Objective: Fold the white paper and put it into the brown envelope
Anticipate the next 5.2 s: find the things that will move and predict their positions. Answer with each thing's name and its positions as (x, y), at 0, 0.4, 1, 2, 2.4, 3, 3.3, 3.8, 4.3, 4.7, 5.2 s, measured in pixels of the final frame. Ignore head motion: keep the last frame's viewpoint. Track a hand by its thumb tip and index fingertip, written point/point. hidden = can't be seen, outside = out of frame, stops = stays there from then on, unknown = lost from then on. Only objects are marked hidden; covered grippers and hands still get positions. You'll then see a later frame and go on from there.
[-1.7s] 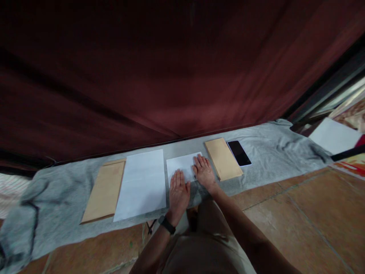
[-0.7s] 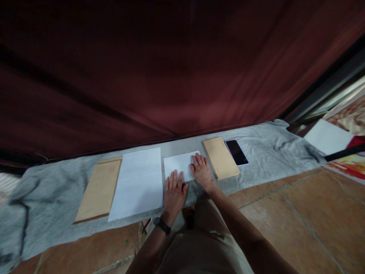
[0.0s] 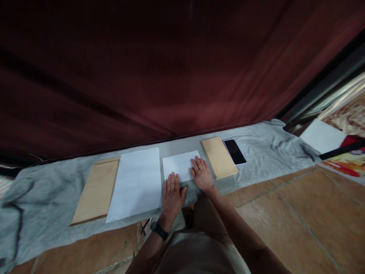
left hand: (184, 188)/(178, 176) (186, 179)/(182, 168) (181, 178)/(177, 167) (184, 193)/(181, 182) (186, 173)/(181, 163) (183, 169)/(181, 160) (182, 167)/(179, 159) (175, 168)/(168, 160) (183, 190)/(179, 178) (182, 190)/(179, 179) (178, 191)/(174, 179)
right hand: (191, 170)/(192, 160) (192, 170)/(193, 161) (192, 170)/(193, 161) (195, 186)/(195, 175) (197, 187)/(197, 175) (194, 178)/(193, 169) (185, 165)/(184, 158) (190, 163)/(191, 155) (196, 159)/(198, 155) (200, 158)/(200, 156) (197, 159)/(196, 159)

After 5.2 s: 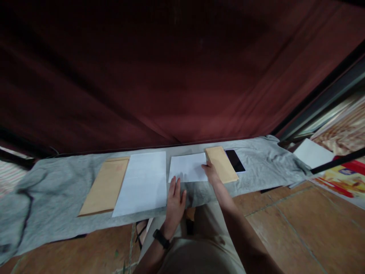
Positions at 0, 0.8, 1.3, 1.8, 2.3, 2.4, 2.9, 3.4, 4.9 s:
left hand: (183, 191)/(180, 179) (188, 187)/(184, 179) (181, 191)/(179, 182) (190, 203)/(188, 190) (197, 205)/(193, 189) (199, 207)/(194, 190) (177, 189)/(179, 182) (188, 193)/(188, 184) (191, 208)/(185, 190)
right hand: (202, 163)/(200, 163) (204, 182)/(205, 183) (199, 187)/(193, 184) (185, 180)/(180, 178) (179, 169)/(174, 165) (178, 166)/(174, 161) (193, 174)/(191, 166) (189, 177)/(186, 168) (198, 196)/(197, 182)

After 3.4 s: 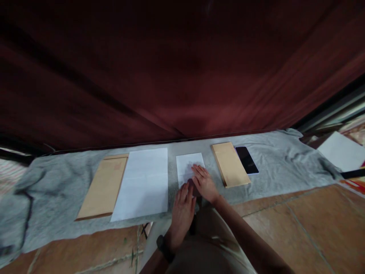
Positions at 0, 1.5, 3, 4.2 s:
folded white paper: (191, 174) (191, 174) (191, 174) (204, 171)
left hand: (192, 198)/(192, 187) (195, 214)/(189, 195) (196, 185)/(190, 173) (186, 183)/(187, 182)
right hand: (193, 179)/(190, 169) (203, 202)/(202, 186) (213, 208)/(207, 195) (210, 180)/(204, 176)

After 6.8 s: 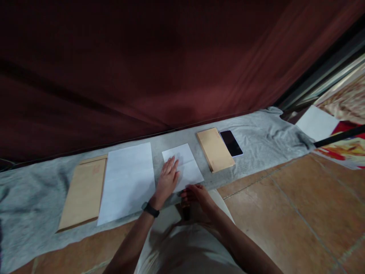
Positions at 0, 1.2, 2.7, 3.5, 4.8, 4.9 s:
left hand: (178, 172)/(179, 161) (187, 178)/(183, 165) (181, 186)/(182, 175) (181, 177)/(176, 166) (189, 179)/(186, 166) (189, 181)/(185, 169)
right hand: (187, 185)/(185, 192) (189, 175)/(185, 164) (184, 171)/(182, 161) (182, 163)/(180, 154) (191, 176)/(188, 165) (191, 176)/(188, 165)

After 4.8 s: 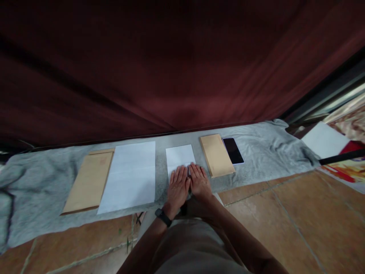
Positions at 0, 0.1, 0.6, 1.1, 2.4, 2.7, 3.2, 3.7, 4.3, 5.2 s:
folded white paper: (181, 164) (181, 164) (181, 164) (181, 164) (181, 164) (181, 164) (181, 164) (181, 164) (180, 159) (175, 148)
left hand: (188, 181)/(187, 168) (187, 183)/(185, 171) (181, 190)/(178, 176) (178, 199)/(172, 183) (178, 179)/(172, 168) (178, 178)/(173, 168) (178, 179)/(172, 167) (187, 186)/(186, 174) (187, 186)/(186, 174) (180, 183)/(182, 170)
right hand: (190, 179)/(188, 167) (190, 178)/(188, 167) (189, 178)/(189, 167) (195, 190)/(195, 176) (194, 186)/(192, 174) (184, 174)/(182, 164) (189, 171)/(191, 160) (188, 164)/(190, 154) unknown

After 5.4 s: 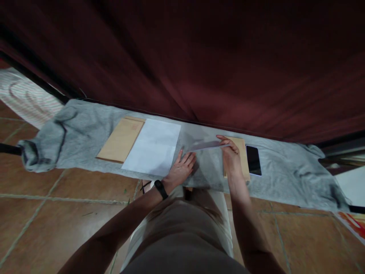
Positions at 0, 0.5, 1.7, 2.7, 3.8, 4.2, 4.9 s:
folded white paper: (209, 145) (198, 161) (200, 165) (199, 165) (200, 161) (200, 164) (201, 161)
left hand: (193, 169)/(198, 160) (188, 175)/(196, 168) (181, 181)/(193, 175) (185, 176)/(190, 172) (189, 162)/(188, 166) (186, 174)/(191, 174) (188, 164)/(188, 166)
right hand: (222, 147)/(221, 147) (211, 178)/(208, 174) (211, 183)/(207, 174) (212, 178)/(208, 172) (213, 168)/(210, 170) (213, 178)/(208, 172) (214, 168)/(212, 168)

